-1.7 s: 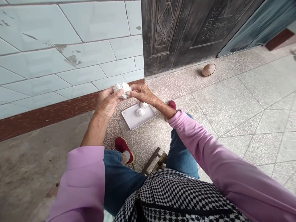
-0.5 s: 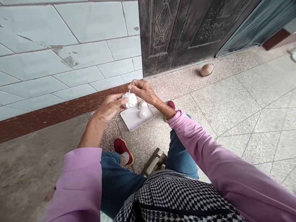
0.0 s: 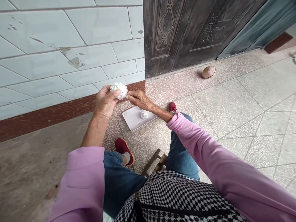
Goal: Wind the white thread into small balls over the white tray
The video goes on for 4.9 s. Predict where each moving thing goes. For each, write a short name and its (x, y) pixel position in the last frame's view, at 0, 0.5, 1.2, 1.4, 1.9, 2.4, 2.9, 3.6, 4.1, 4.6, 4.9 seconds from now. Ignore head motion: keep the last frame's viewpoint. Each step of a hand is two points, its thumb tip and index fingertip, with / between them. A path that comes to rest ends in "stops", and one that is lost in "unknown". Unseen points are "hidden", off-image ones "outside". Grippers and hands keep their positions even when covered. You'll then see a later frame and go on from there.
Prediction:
large white thread ball: (119, 91) (133, 99) (123, 88) (120, 90) (123, 95) (119, 85) (140, 93) (136, 90) (121, 87) (130, 94) (108, 82)
left hand: (122, 90)/(113, 88) (134, 99)/(131, 95) (125, 88)/(116, 86) (126, 91)/(116, 88) (120, 93)/(119, 90) (122, 85)/(110, 83) (139, 94)/(138, 88) (138, 90)/(131, 84) (129, 91)/(119, 83) (130, 93)/(128, 88) (105, 82)/(110, 78)
right hand: (123, 97)/(129, 102) (120, 87)/(137, 91) (125, 95)/(133, 100) (119, 97)/(128, 102) (119, 80)/(129, 87) (124, 94)/(133, 98) (134, 77)/(144, 86) (134, 80)/(138, 86) (123, 94)/(132, 98) (121, 79)/(136, 86) (120, 86)/(132, 90)

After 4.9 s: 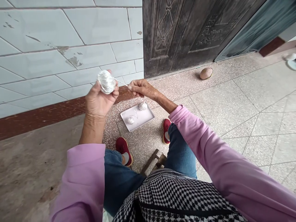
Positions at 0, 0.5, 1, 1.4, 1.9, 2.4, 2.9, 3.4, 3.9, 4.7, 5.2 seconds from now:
large white thread ball: (106, 82) (53, 86) (25, 97) (50, 92) (119, 88) (113, 89) (129, 96) (122, 102) (118, 103) (118, 99) (123, 102)
left hand: (103, 82)/(108, 78) (42, 81)/(49, 84) (17, 88)/(22, 99) (45, 84)/(46, 91) (118, 87)/(116, 84) (118, 89)/(106, 84) (127, 94)/(128, 91) (116, 100)/(123, 94) (113, 101)/(119, 95) (111, 96)/(117, 90) (120, 101)/(122, 94)
right hand: (119, 86)/(131, 91) (139, 84)/(148, 88) (177, 83)/(179, 84) (184, 86)/(183, 88) (123, 86)/(124, 88) (116, 100)/(124, 102) (121, 81)/(137, 88) (123, 90)/(133, 94) (119, 89)/(131, 94) (120, 93)/(121, 89) (123, 93)/(125, 92)

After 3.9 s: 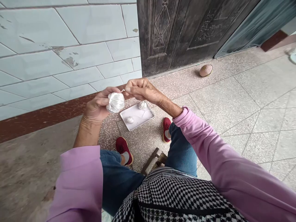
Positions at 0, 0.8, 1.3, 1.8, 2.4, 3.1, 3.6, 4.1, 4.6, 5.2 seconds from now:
large white thread ball: (116, 102) (115, 98) (120, 101) (118, 103) (122, 100) (117, 95) (119, 95) (120, 98) (135, 112) (120, 97)
left hand: (109, 101)/(116, 94) (107, 96)/(113, 89) (117, 100)/(119, 93) (111, 102)/(116, 94) (127, 105)/(126, 97) (122, 98)/(123, 94) (123, 100)/(124, 95) (125, 101)/(126, 94) (135, 117)/(137, 110) (118, 96)/(114, 90)
right hand: (115, 88)/(128, 93) (117, 93)/(118, 88) (120, 92)/(122, 91) (124, 95)/(119, 95) (126, 92)/(131, 94) (126, 92)/(130, 91) (124, 87)/(132, 92) (118, 87)/(133, 93) (135, 77)/(141, 80) (119, 94)/(116, 94)

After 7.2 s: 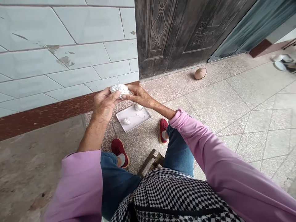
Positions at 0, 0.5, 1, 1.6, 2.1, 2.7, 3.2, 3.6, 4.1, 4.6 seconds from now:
large white thread ball: (119, 91) (118, 93) (122, 93) (125, 98) (118, 93) (120, 96) (118, 93) (114, 93) (119, 96) (63, 77)
left hand: (121, 90)/(117, 89) (126, 93)/(117, 91) (122, 93)/(118, 89) (129, 102)/(126, 94) (119, 95)/(113, 89) (125, 100)/(116, 93) (117, 96)/(113, 88) (120, 95)/(108, 88) (117, 96)/(117, 90) (62, 83)/(61, 79)
right hand: (119, 96)/(118, 95) (119, 93)/(125, 99) (122, 90)/(126, 96) (116, 92)/(129, 94) (118, 91)/(129, 96) (114, 92)/(126, 97) unknown

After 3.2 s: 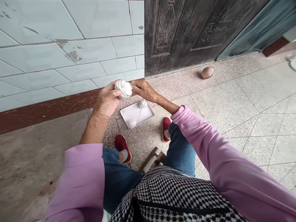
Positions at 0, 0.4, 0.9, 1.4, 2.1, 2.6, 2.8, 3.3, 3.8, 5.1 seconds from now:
large white thread ball: (123, 89) (119, 89) (125, 93) (71, 71) (15, 98) (106, 75) (95, 70) (79, 73) (125, 117) (122, 91)
left hand: (122, 92)/(119, 84) (125, 92)/(114, 84) (123, 92)/(123, 86) (70, 77)/(69, 73) (14, 99)/(12, 100) (102, 74)/(97, 73) (91, 69)/(87, 70) (74, 69)/(72, 74) (122, 121)/(125, 117) (125, 95)/(121, 85)

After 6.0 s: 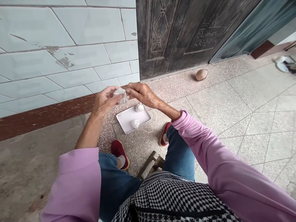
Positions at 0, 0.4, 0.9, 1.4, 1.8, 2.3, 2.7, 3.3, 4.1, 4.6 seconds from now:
large white thread ball: (121, 95) (125, 92) (120, 96) (120, 91) (118, 92) (128, 100) (118, 91) (128, 100) (130, 101) (114, 90)
left hand: (127, 96)/(120, 89) (123, 91)/(119, 85) (126, 100)/(119, 92) (122, 92)/(114, 87) (124, 97)/(113, 88) (128, 103)/(125, 94) (120, 93)/(110, 87) (130, 104)/(128, 94) (132, 100)/(129, 96) (119, 91)/(105, 87)
right hand: (122, 89)/(129, 96) (126, 93)/(127, 98) (119, 92)/(125, 99) (126, 96)/(127, 101) (121, 97)/(126, 103) (122, 88)/(132, 94) (123, 97)/(127, 102) (121, 85)/(132, 93) (118, 85)/(133, 92) (118, 98)/(126, 103)

